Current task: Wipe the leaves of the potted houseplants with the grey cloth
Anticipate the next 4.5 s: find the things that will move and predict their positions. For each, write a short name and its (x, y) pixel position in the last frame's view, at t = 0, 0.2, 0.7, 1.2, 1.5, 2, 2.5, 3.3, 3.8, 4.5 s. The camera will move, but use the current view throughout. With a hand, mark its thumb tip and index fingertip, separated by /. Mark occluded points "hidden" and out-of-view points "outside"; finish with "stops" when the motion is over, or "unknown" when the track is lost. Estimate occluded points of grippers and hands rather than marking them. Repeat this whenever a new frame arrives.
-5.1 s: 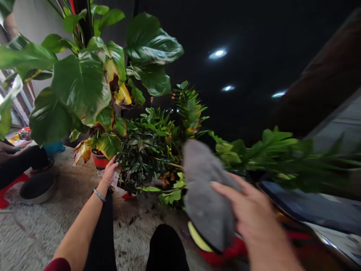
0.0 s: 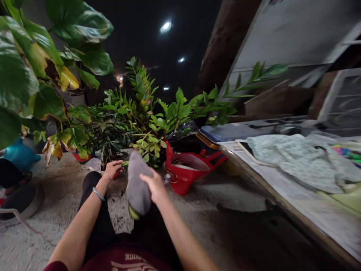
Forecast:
grey cloth with yellow underside: (138, 186) (180, 187) (168, 205) (140, 206) (148, 133) (131, 135) (132, 145) (113, 174) (118, 163) (113, 177)
left hand: (124, 166)/(123, 163) (122, 165)/(122, 162) (122, 164)/(122, 162) (120, 163)/(119, 162) (107, 163)/(102, 161) (108, 163)/(107, 155) (105, 159)/(105, 156) (106, 162)/(105, 159) (107, 162)/(107, 156) (106, 161)/(106, 159)
right hand: (145, 173)/(149, 168) (183, 175)/(187, 167) (170, 187)/(171, 177) (139, 188)/(138, 175) (144, 133)/(152, 122) (130, 134)/(137, 121) (130, 140)/(138, 128) (109, 165)/(104, 156) (118, 150)/(118, 144) (113, 166)/(106, 156)

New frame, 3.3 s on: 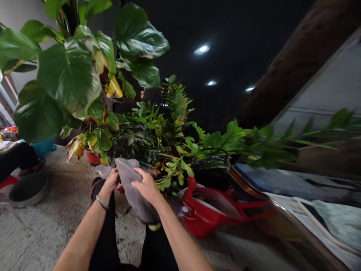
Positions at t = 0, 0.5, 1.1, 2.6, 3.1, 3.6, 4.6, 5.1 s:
grey cloth with yellow underside: (137, 192) (145, 182) (138, 197) (133, 156) (145, 148) (157, 184) (145, 214) (141, 207)
left hand: (126, 173)/(125, 169) (127, 174)/(128, 166) (126, 172)/(125, 170) (116, 169)/(115, 160) unknown
right hand: (134, 181)/(130, 168) (148, 167)/(147, 160) (140, 184)/(133, 169) (133, 156)/(135, 146) (146, 148)/(147, 136) (153, 166)/(151, 154) (148, 191)/(147, 176) (145, 193)/(143, 176)

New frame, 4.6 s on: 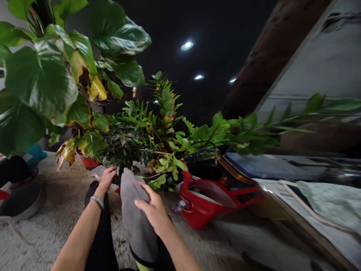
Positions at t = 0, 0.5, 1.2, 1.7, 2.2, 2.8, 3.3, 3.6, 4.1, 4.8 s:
grey cloth with yellow underside: (138, 218) (134, 211) (166, 207) (179, 183) (198, 180) (189, 202) (188, 177) (139, 214) (132, 187) (142, 219)
left hand: (119, 172)/(120, 169) (120, 173)/(119, 170) (137, 180)/(135, 176) (137, 181)/(135, 178) (139, 180)/(136, 177) (138, 182)/(135, 179) (120, 177)/(118, 170) (122, 178)/(123, 172) (120, 183)/(121, 171) (117, 181)/(118, 172)
right hand: (139, 193)/(138, 178) (137, 196)/(135, 178) (174, 194)/(173, 184) (183, 183)/(184, 174) (204, 182)/(203, 172) (192, 203)/(194, 188) (189, 175)/(192, 158) (140, 195)/(136, 179) (134, 182)/(129, 168) (142, 191)/(142, 178)

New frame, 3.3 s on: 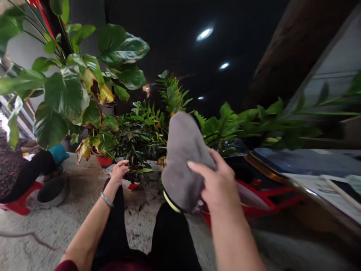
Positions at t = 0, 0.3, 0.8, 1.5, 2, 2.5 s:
grey cloth with yellow underside: (184, 162) (143, 194) (138, 175) (146, 200) (140, 187) hidden
right hand: (182, 159)/(189, 146) (143, 179)/(140, 167) (139, 170)/(135, 159) (145, 177)/(147, 168) (139, 176)/(134, 163) unknown

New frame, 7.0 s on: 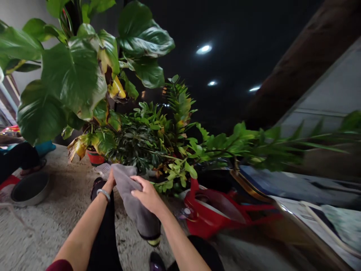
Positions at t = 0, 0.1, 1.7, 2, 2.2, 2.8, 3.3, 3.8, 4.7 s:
grey cloth with yellow underside: hidden (153, 199) (138, 215) (157, 162) (131, 209) (136, 217) (215, 201) (226, 196) outside

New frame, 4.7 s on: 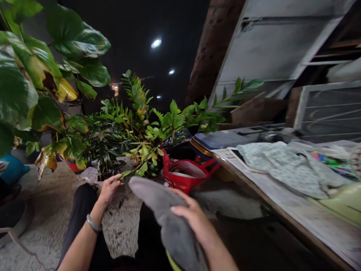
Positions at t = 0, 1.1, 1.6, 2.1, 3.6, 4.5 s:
grey cloth with yellow underside: (172, 222) (137, 225) (128, 190) (121, 166) (97, 197) (84, 191)
right hand: (171, 206)/(166, 190) (141, 214)/(136, 199) unknown

